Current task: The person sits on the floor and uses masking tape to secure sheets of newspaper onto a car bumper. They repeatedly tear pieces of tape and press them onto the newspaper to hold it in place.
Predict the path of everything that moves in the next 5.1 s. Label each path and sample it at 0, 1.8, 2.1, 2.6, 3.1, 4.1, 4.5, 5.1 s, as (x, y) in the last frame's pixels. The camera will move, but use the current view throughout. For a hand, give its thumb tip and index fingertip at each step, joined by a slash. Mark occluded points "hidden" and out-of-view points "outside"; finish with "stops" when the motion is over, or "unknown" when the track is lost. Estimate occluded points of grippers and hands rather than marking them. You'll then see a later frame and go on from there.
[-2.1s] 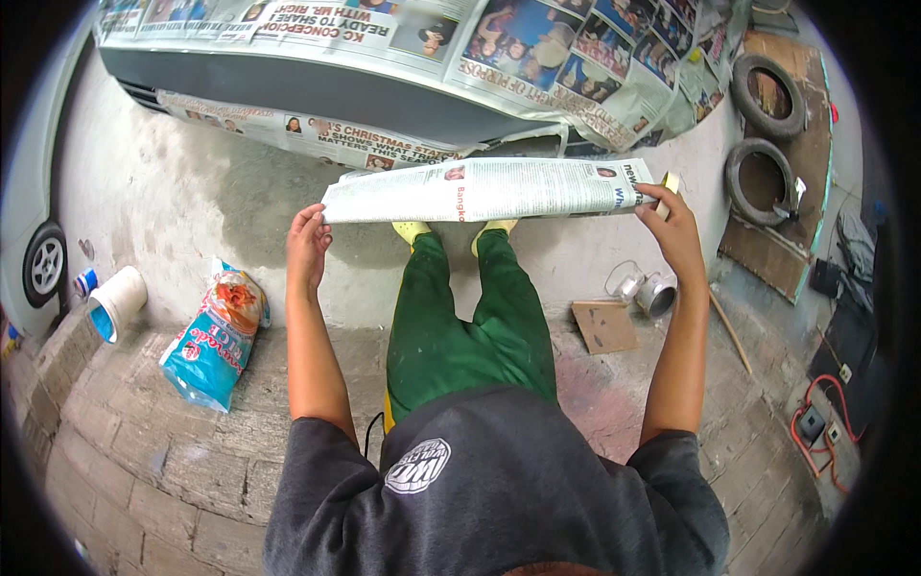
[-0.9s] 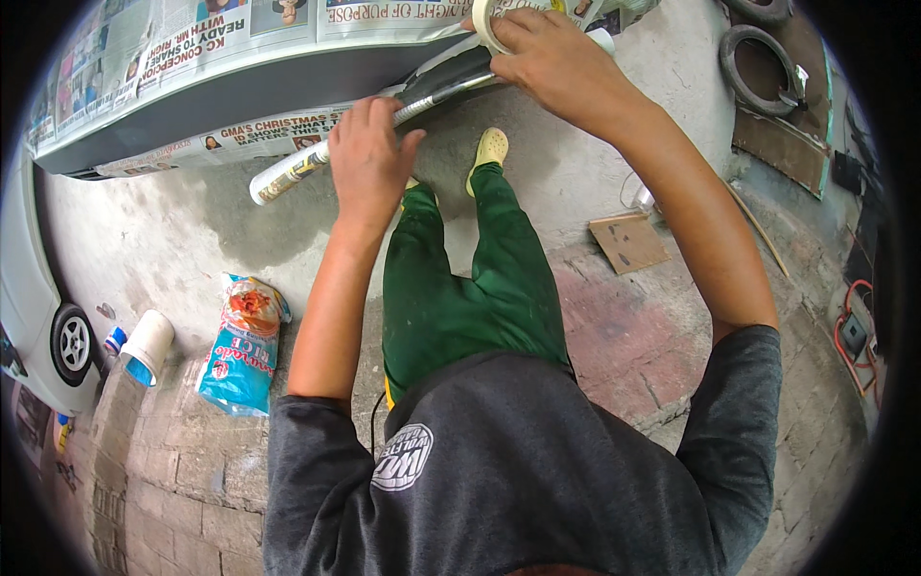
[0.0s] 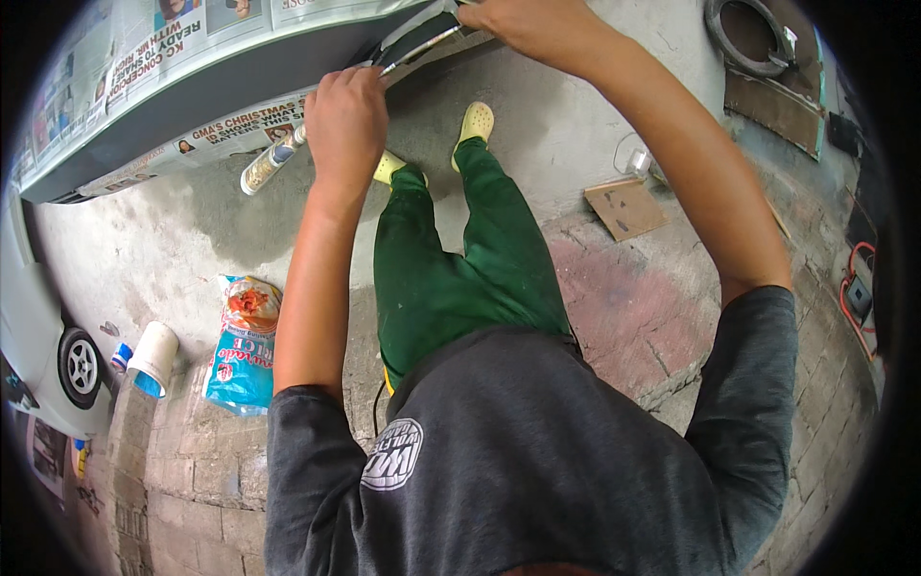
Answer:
folded newspaper sheet: (410, 55) (476, 47) (450, 51) (441, 51) (443, 55) (430, 62) (422, 66) (436, 55)
left hand: (391, 79)/(378, 66) (350, 102)/(335, 99) (347, 94)/(334, 93) (379, 73)/(371, 74) (386, 64)/(377, 67) (380, 75)/(366, 74) (384, 67)/(376, 77) (371, 58)/(357, 66)
right hand: (477, 22)/(477, 14) (498, 10)/outside (463, 19)/(458, 3) (452, 24)/(459, 8) (441, 22)/(456, 9) (442, 29)/(442, 13) (423, 40)/(432, 28) (447, 4)/outside

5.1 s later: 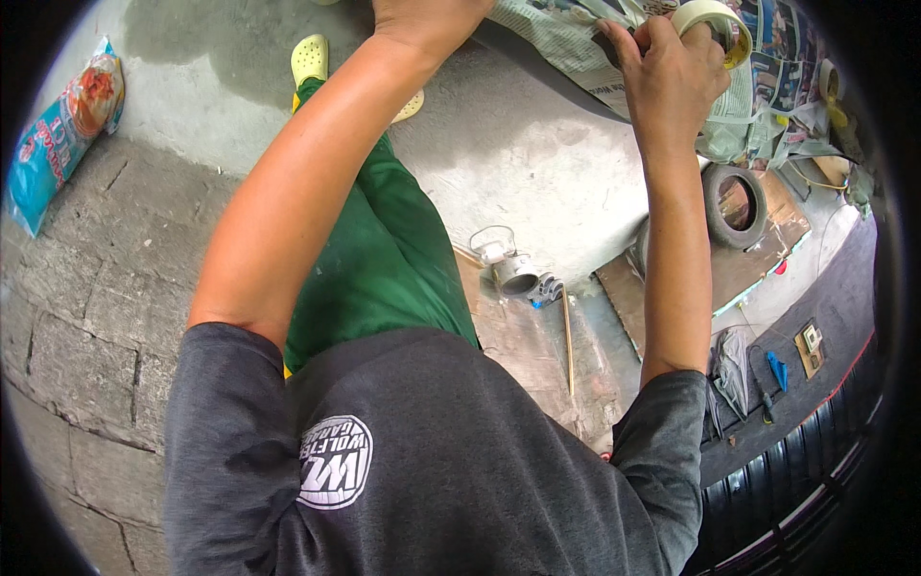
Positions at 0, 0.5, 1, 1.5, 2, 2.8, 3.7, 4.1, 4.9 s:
folded newspaper sheet: (544, 32) outside (563, 5) (584, 6) (587, 13) (584, 13) (583, 11) (583, 5) (600, 25)
roll of masking tape: (712, 33) (730, 61) (584, 213) (543, 92) (526, 83) (555, 101) (542, 88) (533, 70) hidden
left hand: outside (566, 60)/(598, 50) (544, 38)/(575, 14) (530, 50)/(543, 35) (518, 58)/(539, 47) (532, 61)/(551, 49) (528, 59)/(521, 42) (544, 58)/(539, 41) (557, 56)/(600, 34)
right hand: (612, 26)/(646, 43) (622, 32)/(664, 30) (563, 209)/(580, 182) (518, 105)/(538, 88) (495, 105)/(507, 86) (531, 101)/(538, 74) (514, 90)/(511, 85) (504, 81)/(506, 77) (642, 104)/(636, 103)

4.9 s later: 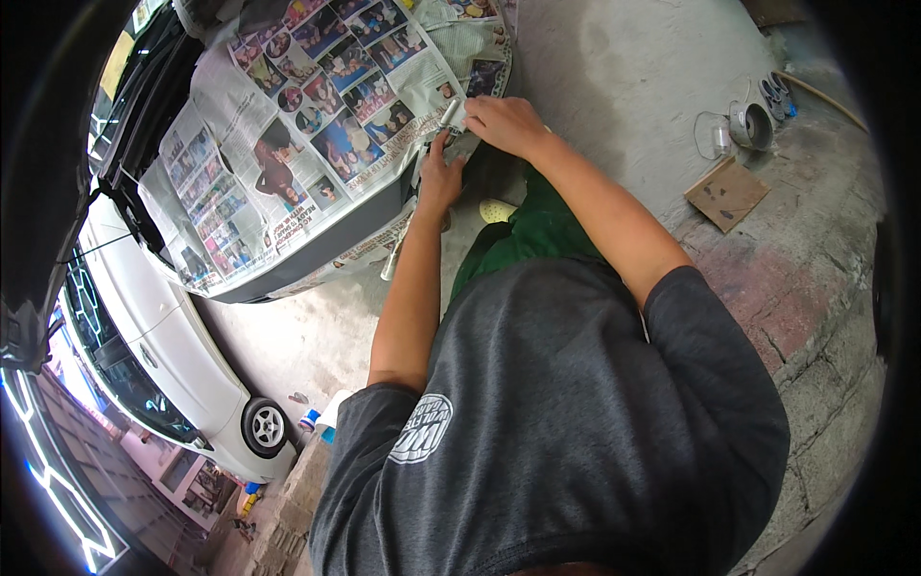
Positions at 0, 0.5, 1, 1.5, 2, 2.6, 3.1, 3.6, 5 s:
folded newspaper sheet: (432, 150) (429, 153) (433, 151) (439, 153) (428, 167) (427, 168) (427, 166) (428, 166) (433, 183)
roll of masking tape: hidden hidden hidden (529, 140) (482, 162) (486, 161) (490, 156) (490, 152) (483, 143)
left hand: (462, 159)/(444, 130) (459, 162)/(439, 133) (460, 163)/(440, 129) (469, 177)/(461, 156) (469, 174)/(462, 163) (474, 171)/(468, 163) (475, 168)/(469, 162) (474, 163)/(467, 161) (441, 194)/(428, 191)
right hand: (469, 120)/(474, 114) (456, 101)/(469, 91) (462, 93)/(479, 76) (529, 149)/(524, 127) (487, 179)/(478, 168) (488, 176)/(481, 168) (486, 180)/(484, 170) (493, 171)/(493, 162) (454, 140)/(447, 135)

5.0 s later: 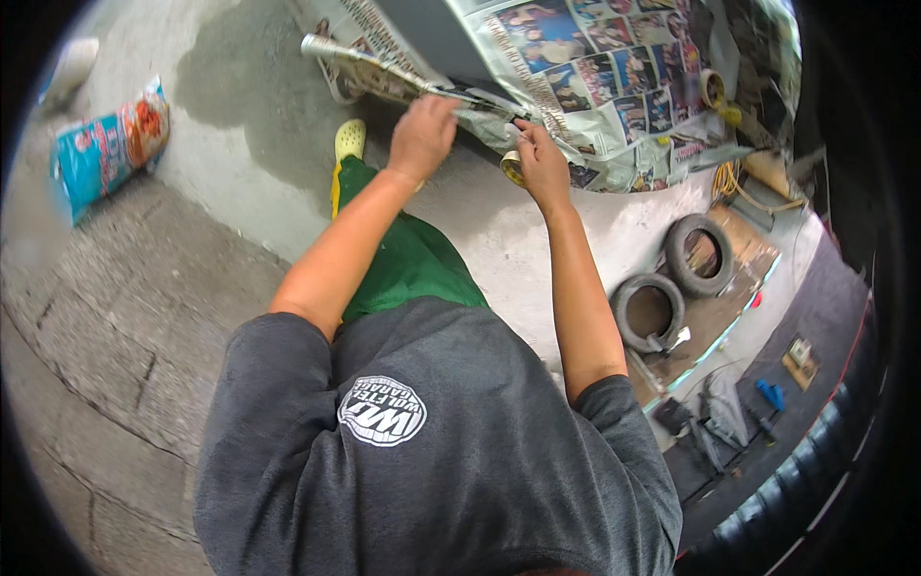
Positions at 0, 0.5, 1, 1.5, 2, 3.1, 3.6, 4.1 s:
folded newspaper sheet: (463, 108) (463, 101) (465, 100) (469, 99) (468, 99) (472, 102) (483, 113) (466, 107)
roll of masking tape: (514, 167) (520, 168) (485, 147) (480, 130) (479, 134) (467, 135) (493, 191) (520, 253)
left hand: (453, 118)/(456, 103) (440, 70)/(431, 71) (445, 85)/(440, 73) (456, 82)/(451, 79) (463, 81)/(452, 81) (462, 82)/(442, 81) (462, 92)/(446, 83) (484, 100)/(432, 76)
right hand: (521, 140)/(518, 127) (523, 131)/(525, 125) (475, 107)/(487, 110) (467, 92)/(479, 97) (473, 88)/(483, 98) (481, 90)/(481, 110) (490, 155)/(500, 167) (517, 274)/(523, 250)

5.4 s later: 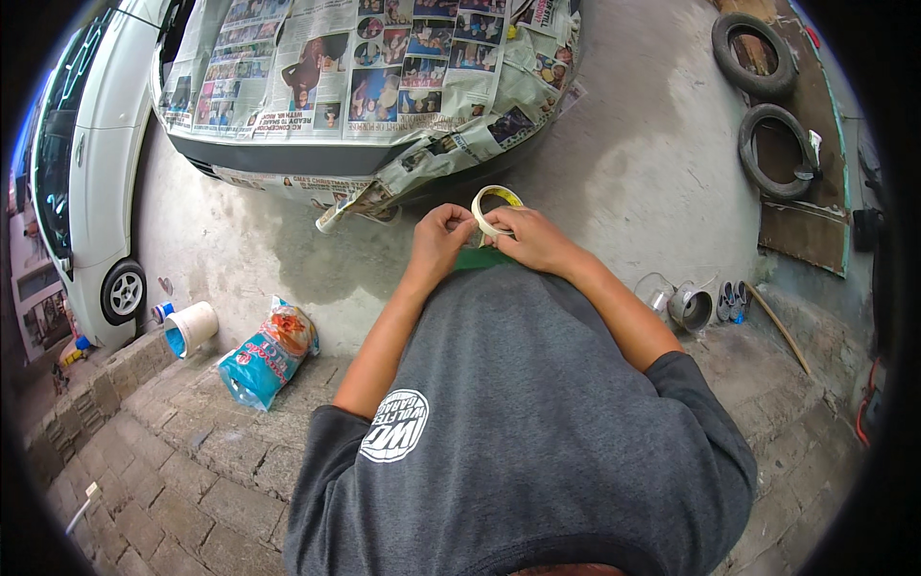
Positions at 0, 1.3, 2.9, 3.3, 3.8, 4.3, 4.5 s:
roll of masking tape: (497, 210) (438, 186) hidden hidden hidden hidden hidden
left hand: (473, 222)/(471, 220) (406, 189)/(406, 185) (469, 157)/(432, 146) (466, 155)/(432, 143) (476, 155)/(442, 134) (482, 161)/(452, 133) (464, 177)/(443, 145)
right hand: (496, 238)/(485, 225) (449, 198)/(430, 190) (447, 153)/(456, 145) (614, 189)/(627, 182) (632, 292)/(641, 290) (622, 275)/(637, 272) (618, 274)/(631, 270)

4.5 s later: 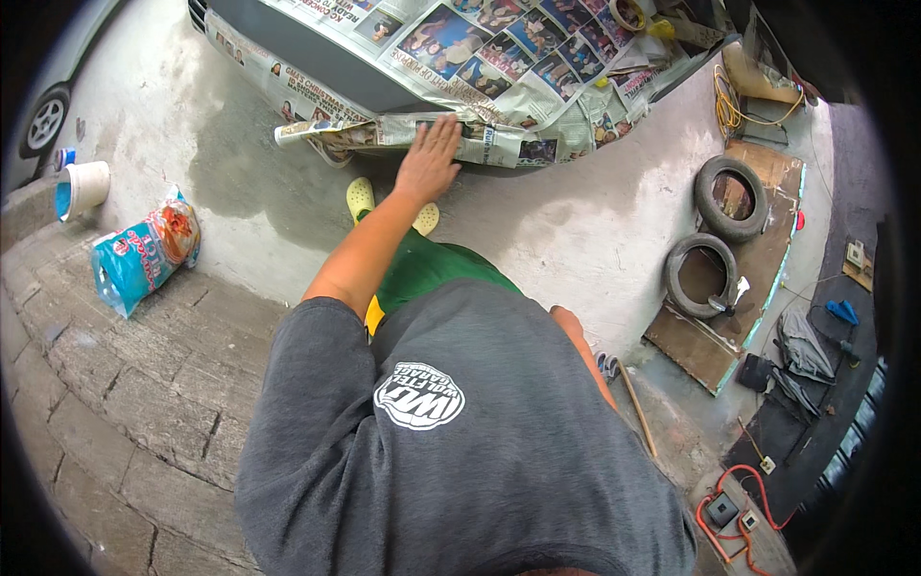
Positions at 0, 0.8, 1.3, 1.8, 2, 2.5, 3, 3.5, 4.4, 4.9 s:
folded newspaper sheet: (417, 132) (443, 128) (443, 128) (443, 128) (443, 128) (443, 128) (443, 128) (468, 137) (443, 125) (443, 128)
roll of masking tape: hidden (519, 271) (506, 230) (493, 250) (481, 259) (477, 260) (476, 255) (466, 201) (478, 166) (468, 170)
short strip of masking tape: hidden hidden hidden hidden hidden hidden (477, 240) (501, 180) (494, 137) (493, 137)
left hand: (458, 166)/(459, 125) (407, 167)/(410, 139) (478, 223)/(481, 213) (468, 239)/(472, 228) (455, 235)/(452, 231) (444, 230)/(439, 225) (480, 221)/(470, 215) (455, 170)/(482, 159) (456, 152)/(486, 142) (457, 141)/(489, 136)
right hand: (541, 317)/(551, 318) (509, 280)/(513, 268) (485, 254)/(488, 231) (462, 271)/(475, 255) (450, 275)/(461, 260) (447, 271)/(455, 260) (464, 254)/(464, 248) (496, 187)/(486, 188) (494, 144)/(490, 147) (498, 141)/(481, 163)

